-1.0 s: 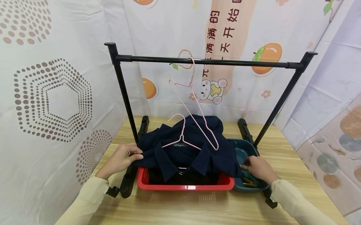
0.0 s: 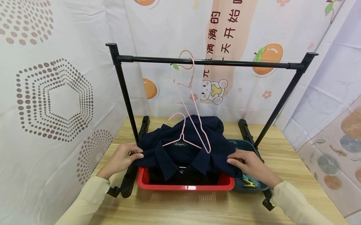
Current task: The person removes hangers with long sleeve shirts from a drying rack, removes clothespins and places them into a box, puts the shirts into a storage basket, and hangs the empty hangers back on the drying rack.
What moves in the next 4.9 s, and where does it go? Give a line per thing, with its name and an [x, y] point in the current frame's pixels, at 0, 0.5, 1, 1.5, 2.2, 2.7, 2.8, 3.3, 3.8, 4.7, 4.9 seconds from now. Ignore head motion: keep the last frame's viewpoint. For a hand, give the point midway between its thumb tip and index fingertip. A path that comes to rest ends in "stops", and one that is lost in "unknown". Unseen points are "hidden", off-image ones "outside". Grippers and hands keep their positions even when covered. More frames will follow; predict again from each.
navy collared shirt: [189, 148] [187, 146] [188, 144] [192, 143] [194, 142] [196, 141] [195, 141] [194, 141] [195, 139] stops
pink wire hanger: [182, 139] [179, 137] [179, 133] [182, 131] [180, 132] [179, 132] [178, 133] [177, 131] [175, 129] stops
left hand: [141, 157] [142, 156] [145, 152] [151, 145] [160, 139] [165, 136] [164, 137] [162, 134] [162, 132] [162, 131] [162, 129]
right hand: [229, 162] [229, 156] [230, 154] [232, 155] [233, 153] [231, 153] [230, 153] [234, 147] [238, 142] [234, 145] [233, 145]

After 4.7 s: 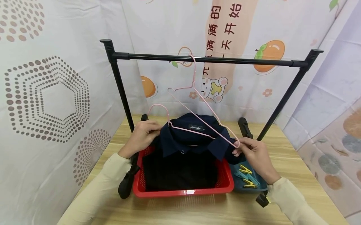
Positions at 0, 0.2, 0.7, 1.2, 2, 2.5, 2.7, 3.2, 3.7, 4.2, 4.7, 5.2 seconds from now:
pink wire hanger: [193, 89] [194, 89] [194, 89] [191, 88] [188, 89] [184, 88] stops
right hand: [234, 145] [234, 146] [237, 146] [234, 139] [238, 137] [233, 135] [231, 137] [227, 139] [224, 143] [211, 151] [217, 151] [231, 147]

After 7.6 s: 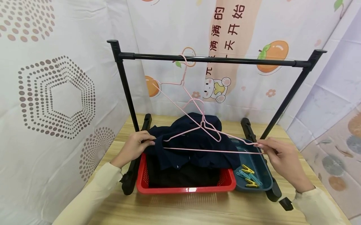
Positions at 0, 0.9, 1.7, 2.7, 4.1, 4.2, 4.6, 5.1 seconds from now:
pink wire hanger: [203, 128] [223, 119] [243, 101] [270, 90] [263, 89] stops
left hand: [153, 143] [149, 155] [149, 157] [149, 157] [148, 157] [149, 157] [145, 150] [140, 147]
right hand: [261, 146] [274, 147] [291, 140] [312, 135] [294, 140] [287, 143] [248, 157] [226, 152]

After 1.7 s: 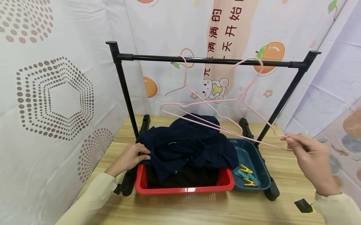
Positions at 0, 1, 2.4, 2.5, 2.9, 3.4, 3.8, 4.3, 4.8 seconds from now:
pink wire hanger: [241, 101] [267, 90] [260, 89] stops
left hand: [148, 158] [148, 157] [147, 158] [147, 158] [144, 150] [139, 147] [135, 146] [154, 145] [155, 158]
right hand: [288, 139] [308, 135] [291, 139] [284, 142] [246, 156] [224, 152] [226, 152] [217, 135] [209, 158]

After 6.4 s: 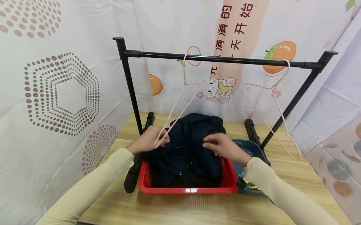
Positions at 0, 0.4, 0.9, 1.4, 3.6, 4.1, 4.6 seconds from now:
navy collared shirt: [189, 145] [190, 146] [188, 147] [188, 148] [189, 150] stops
right hand: [202, 145] [201, 161] [213, 135] [213, 133] [214, 143] [217, 132] [209, 165]

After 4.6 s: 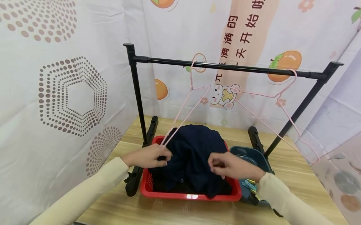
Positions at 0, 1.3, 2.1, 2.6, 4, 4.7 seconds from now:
navy collared shirt: [192, 157] [191, 160] [191, 159] [191, 161] [187, 171] [185, 169]
left hand: [165, 165] [174, 143] [163, 172] [173, 145] [160, 175] [164, 142]
right hand: [212, 170] [213, 150] [209, 190] [213, 146] [220, 181] [208, 174]

